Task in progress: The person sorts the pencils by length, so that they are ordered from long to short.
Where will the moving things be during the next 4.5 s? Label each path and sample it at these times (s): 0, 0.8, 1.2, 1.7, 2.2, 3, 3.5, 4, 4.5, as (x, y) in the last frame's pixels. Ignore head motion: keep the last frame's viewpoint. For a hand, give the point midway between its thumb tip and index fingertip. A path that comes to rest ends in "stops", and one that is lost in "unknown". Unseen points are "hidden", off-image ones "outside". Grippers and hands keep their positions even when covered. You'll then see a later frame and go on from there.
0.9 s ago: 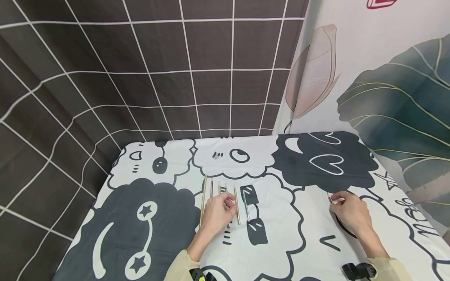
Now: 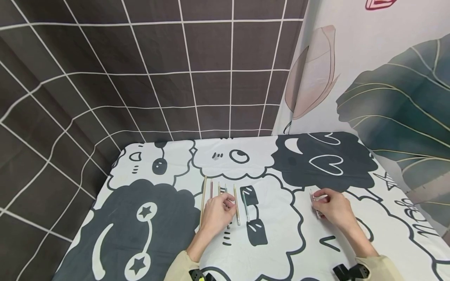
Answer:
short pink pencil: (314, 205) (296, 204) (288, 205) (281, 203) (270, 205) (258, 208) (255, 207) stops
right hand: (320, 202) (299, 202) (292, 201) (284, 200) (274, 203) (261, 205) (258, 204) stops

